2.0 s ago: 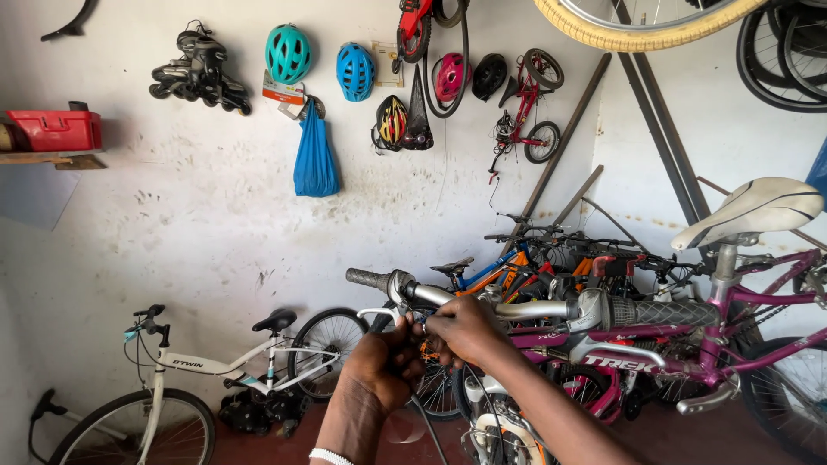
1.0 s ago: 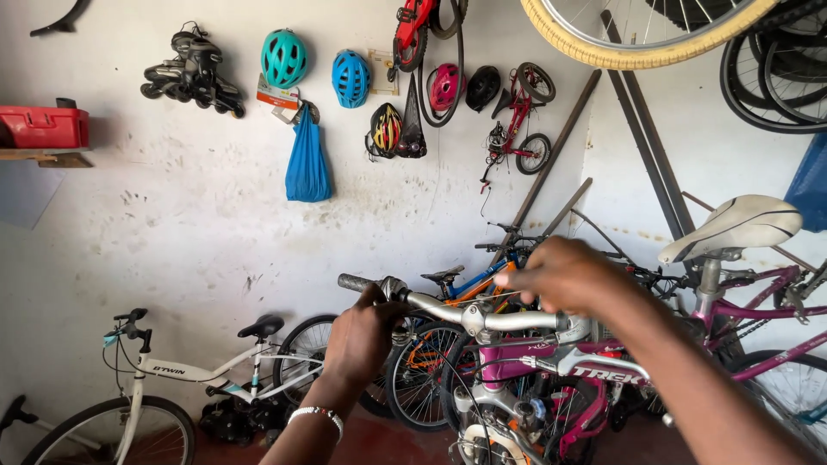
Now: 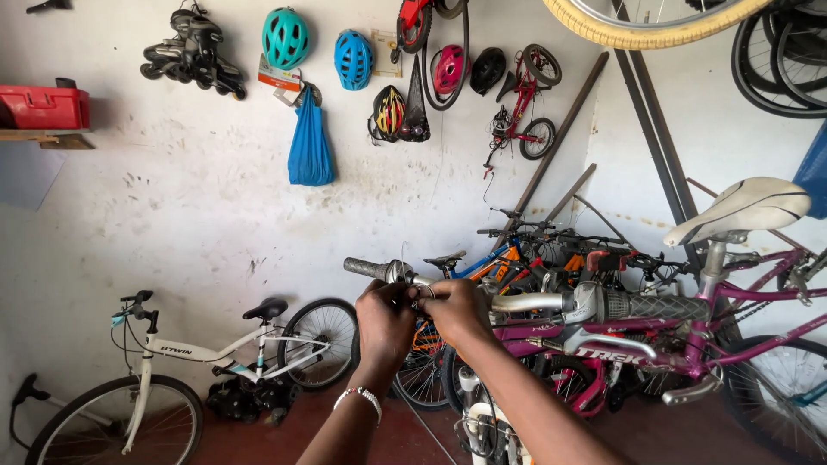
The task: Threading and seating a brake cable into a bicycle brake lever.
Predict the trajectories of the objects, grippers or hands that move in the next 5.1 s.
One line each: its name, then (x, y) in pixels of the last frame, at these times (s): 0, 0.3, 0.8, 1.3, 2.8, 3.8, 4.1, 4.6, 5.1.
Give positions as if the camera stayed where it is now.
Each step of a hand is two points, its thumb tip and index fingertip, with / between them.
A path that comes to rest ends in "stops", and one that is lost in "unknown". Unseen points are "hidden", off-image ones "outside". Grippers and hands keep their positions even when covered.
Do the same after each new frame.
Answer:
thin steel brake cable: (415, 291) (417, 290) (417, 291) (420, 290) (445, 341) (501, 328) stops
silver handlebar of the magenta Trek bicycle: (476, 301) (476, 301) (478, 301) (476, 300) (475, 299) (521, 301) (524, 300) (522, 310) (515, 309)
left hand: (411, 291)/(415, 291) (414, 293)/(417, 294) (410, 297)/(412, 299) (409, 295)/(409, 294) (419, 292)/(414, 282) (492, 323)/(488, 320) (492, 336)/(483, 329) (496, 336)/(514, 326) (478, 332)/(495, 328)
right hand: (419, 298)/(416, 300) (427, 303)/(424, 296) (427, 310)/(426, 302) (424, 299)/(425, 292) (511, 419)/(506, 415) (605, 281)/(601, 293) (522, 342)/(521, 339) (521, 353)/(518, 345) (530, 340)/(530, 335)

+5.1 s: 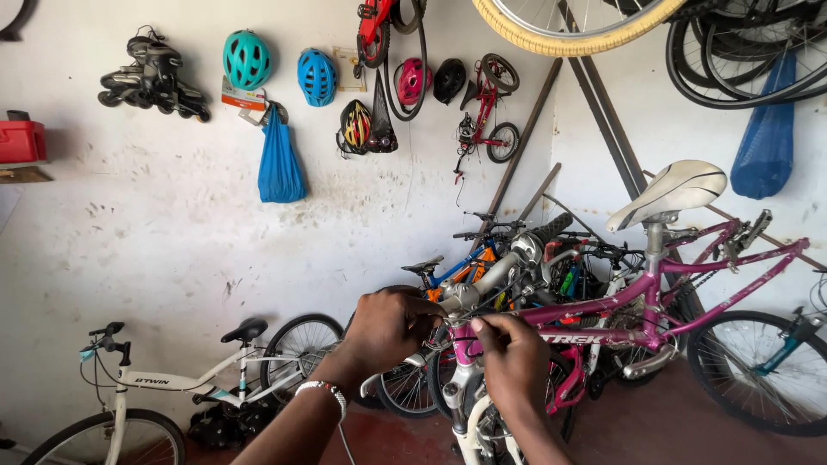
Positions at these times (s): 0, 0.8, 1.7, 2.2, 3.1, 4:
thin steel brake cable: (450, 320) (430, 310) (431, 319) (422, 315) (417, 319) (410, 333)
left hand: (428, 321)/(444, 317) (425, 315)/(434, 306) (415, 310)/(409, 322) (411, 317)/(421, 311) (411, 319)/(419, 312) (405, 319)/(412, 317)
right hand: (476, 325)/(477, 320) (443, 326)/(437, 311) (446, 331)/(448, 331) (430, 324)/(432, 315) (423, 319)/(431, 319) (410, 325)/(422, 323)

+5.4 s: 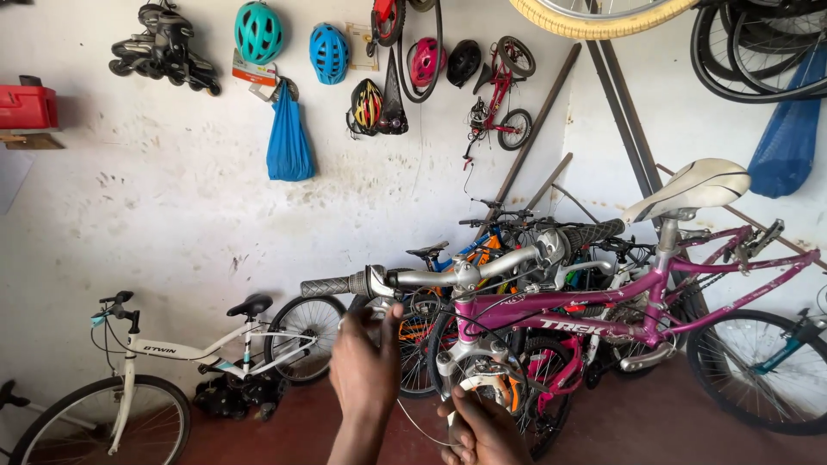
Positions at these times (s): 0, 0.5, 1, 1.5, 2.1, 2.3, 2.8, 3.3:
thin steel brake cable: (413, 421) (340, 420) (424, 270) (404, 261) (406, 246) (406, 248) (410, 257) (422, 272)
left hand: (398, 306)/(374, 318) (319, 264)/(342, 293) (408, 260)/(412, 284) (425, 306)/(415, 290) (421, 307)/(419, 296) (425, 309)/(421, 298) (426, 307)/(423, 297) (422, 300)/(416, 300)
right hand: (455, 387)/(440, 412) (475, 355)/(464, 363) (445, 276)/(435, 263) (428, 247)/(425, 248) (431, 266)/(432, 265) (434, 267)/(432, 256) (423, 276)/(413, 275) (446, 301)/(439, 287)

